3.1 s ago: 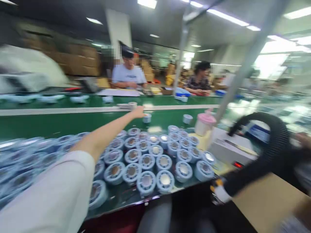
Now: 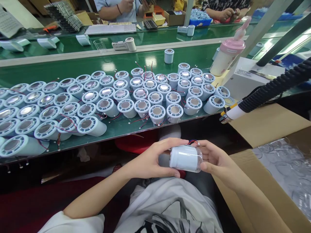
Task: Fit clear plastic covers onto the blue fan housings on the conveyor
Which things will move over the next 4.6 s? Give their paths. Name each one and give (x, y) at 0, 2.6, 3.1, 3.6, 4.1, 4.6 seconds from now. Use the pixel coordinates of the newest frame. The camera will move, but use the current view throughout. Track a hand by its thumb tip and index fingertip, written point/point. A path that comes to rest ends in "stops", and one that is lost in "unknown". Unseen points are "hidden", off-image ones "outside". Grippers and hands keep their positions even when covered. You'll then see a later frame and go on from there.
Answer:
blue fan housing: (185, 159) (139, 53) stops
blue fan housing: (127, 108) (127, 108) (117, 114) (153, 154) (175, 158) (182, 154)
clear plastic cover: hidden hidden hidden (231, 163) (193, 153) (190, 156)
left hand: (180, 181)/(189, 143) (114, 81)/(121, 68) (113, 120)/(132, 112) (154, 133)/(162, 149) (185, 153)/(186, 155) (184, 173)/(190, 145)

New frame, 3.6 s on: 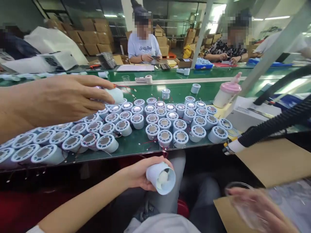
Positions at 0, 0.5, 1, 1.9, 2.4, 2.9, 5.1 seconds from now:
blue fan housing: (161, 177) (182, 186) (189, 182) (192, 184) (192, 184) (192, 187) (160, 91)
clear plastic cover: (243, 202) (200, 183) (197, 185) (200, 187) (199, 188) (200, 191) hidden
blue fan housing: hidden (142, 132) (142, 132) (142, 132) (142, 132) (142, 132) (133, 131)
left hand: (163, 156)/(169, 174) (192, 182)/(194, 184) (191, 205)/(197, 173) (190, 206)/(198, 169) (189, 206)/(198, 171) (187, 209)/(199, 175) (139, 141)/(144, 129)
right hand: (252, 204)/(235, 196) (202, 194)/(198, 192) (203, 175)/(206, 192) (204, 193)/(200, 176) (204, 178)/(198, 179) (202, 172)/(195, 193) unknown

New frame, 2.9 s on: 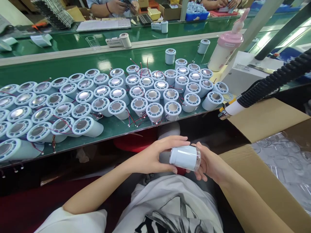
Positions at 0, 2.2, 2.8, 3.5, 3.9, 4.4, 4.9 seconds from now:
blue fan housing: (184, 157) (160, 51) stops
blue fan housing: (119, 109) (106, 108) (119, 126) (179, 145) (186, 151) (184, 151) (183, 153)
clear plastic cover: hidden hidden (255, 153) (194, 150) (192, 153) stops
left hand: (180, 176)/(191, 145) (122, 121)/(125, 107) (128, 109)/(140, 124) (187, 159)/(187, 138) (185, 168)/(193, 141) (182, 169)/(188, 136) (180, 173)/(187, 134)

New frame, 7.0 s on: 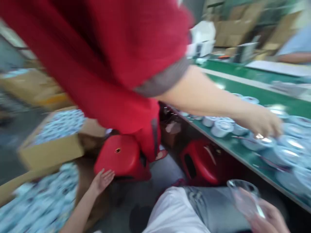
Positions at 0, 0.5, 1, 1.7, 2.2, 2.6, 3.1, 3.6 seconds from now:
blue fan housing: hidden (241, 120) (270, 146) (305, 205) outside outside outside outside

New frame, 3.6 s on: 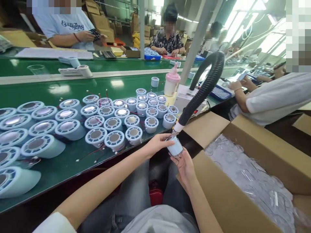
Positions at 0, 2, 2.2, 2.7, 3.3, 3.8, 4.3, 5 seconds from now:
blue fan housing: hidden (161, 165) (156, 166) (149, 178) (151, 172) (149, 180) (148, 183) (149, 186)
clear plastic cover: hidden hidden (248, 165) (165, 166) (159, 172) (158, 179) (158, 182) (158, 184)
left hand: (177, 143)/(178, 137) (164, 155)/(163, 161) (161, 156)/(160, 162) (158, 176)/(159, 175) (154, 188)/(156, 159) (149, 201)/(155, 162) (146, 210)/(153, 165) (144, 212)/(154, 170)
right hand: (181, 149)/(179, 147) (238, 154)/(238, 156) (243, 152)/(237, 158) (167, 175)/(160, 170) (162, 172)/(161, 170) (160, 189)/(158, 169) (159, 178)/(158, 170) (158, 164)/(153, 190)

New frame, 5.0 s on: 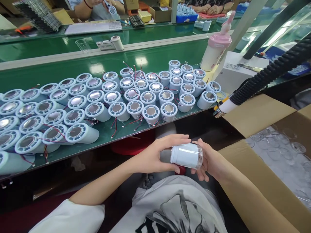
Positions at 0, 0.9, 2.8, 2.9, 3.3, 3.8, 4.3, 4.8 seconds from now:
blue fan housing: (185, 156) (188, 155) (133, 56) stops
blue fan housing: (119, 111) (119, 111) (98, 127) (119, 134) (166, 155) (176, 149) (179, 148) (180, 150)
clear plastic cover: hidden hidden hidden (190, 156) (183, 141) (184, 151) (188, 150) (189, 151)
left hand: (181, 176)/(192, 143) (183, 175)/(190, 138) (103, 126)/(112, 116) (119, 123)/(129, 127) (174, 150)/(176, 148) (180, 168)/(183, 139) (179, 165)/(183, 133) (179, 170)/(184, 134)
right hand: (195, 138)/(186, 160) (199, 170)/(194, 143) unknown

